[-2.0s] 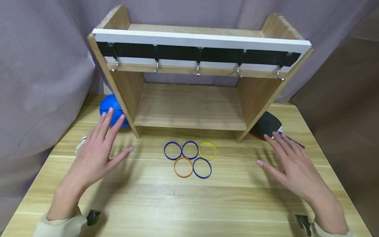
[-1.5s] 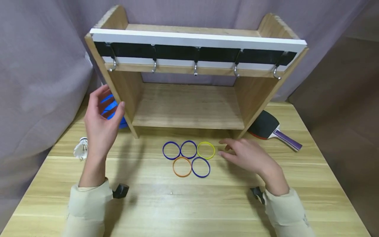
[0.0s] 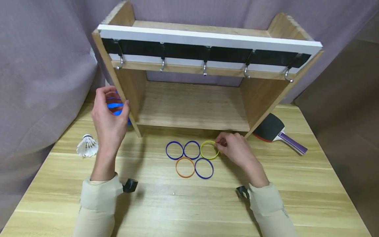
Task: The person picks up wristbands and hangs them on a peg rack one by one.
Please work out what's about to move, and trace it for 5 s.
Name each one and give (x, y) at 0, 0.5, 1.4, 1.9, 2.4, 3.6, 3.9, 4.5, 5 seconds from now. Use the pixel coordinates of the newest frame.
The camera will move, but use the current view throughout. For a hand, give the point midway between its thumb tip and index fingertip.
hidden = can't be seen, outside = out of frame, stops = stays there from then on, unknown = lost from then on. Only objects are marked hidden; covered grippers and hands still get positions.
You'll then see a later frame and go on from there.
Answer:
yellow wristband: (210, 149) (213, 146) (118, 73) (123, 77) (122, 80) stops
blue wristband: (204, 169) (204, 169) hidden hidden hidden (204, 168) (206, 168) (207, 161) (200, 157)
right hand: (222, 144) (220, 142) (153, 82) (153, 83) (162, 88) (214, 161) (218, 160) (217, 156) (208, 153)

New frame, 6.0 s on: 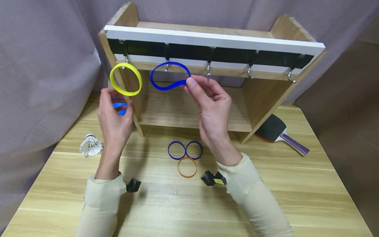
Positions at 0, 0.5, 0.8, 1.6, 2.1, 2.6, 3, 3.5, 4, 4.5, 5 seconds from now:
blue wristband: (194, 150) (194, 150) (194, 150) (194, 150) (194, 150) (195, 150) (197, 150) (196, 148) (196, 148) (198, 97) (208, 81)
right hand: (199, 81) (198, 82) (198, 83) (213, 131) (207, 146) (207, 146) (209, 144) (204, 144) (203, 145) (223, 100) (234, 88)

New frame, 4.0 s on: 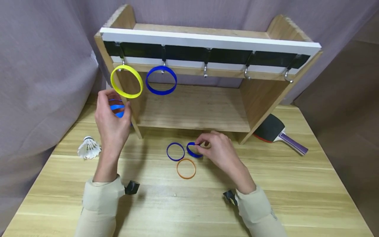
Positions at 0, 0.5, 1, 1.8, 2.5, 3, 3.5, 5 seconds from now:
blue wristband: (195, 149) (194, 98) (204, 83) stops
orange wristband: (186, 169) (186, 169) (186, 169) (186, 169) (186, 169) (186, 168) (192, 167) (244, 88)
right hand: (202, 146) (220, 101) (231, 89) (234, 93) (199, 153) (198, 160) (202, 155) (264, 74)

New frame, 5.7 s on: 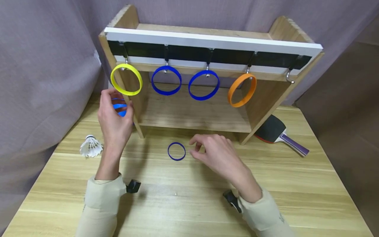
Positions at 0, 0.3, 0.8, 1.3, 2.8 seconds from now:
blue wristband: (176, 151) (176, 151) (177, 151) (179, 154) (287, 92)
right hand: (196, 148) (191, 147) (191, 148) (193, 146) (314, 79)

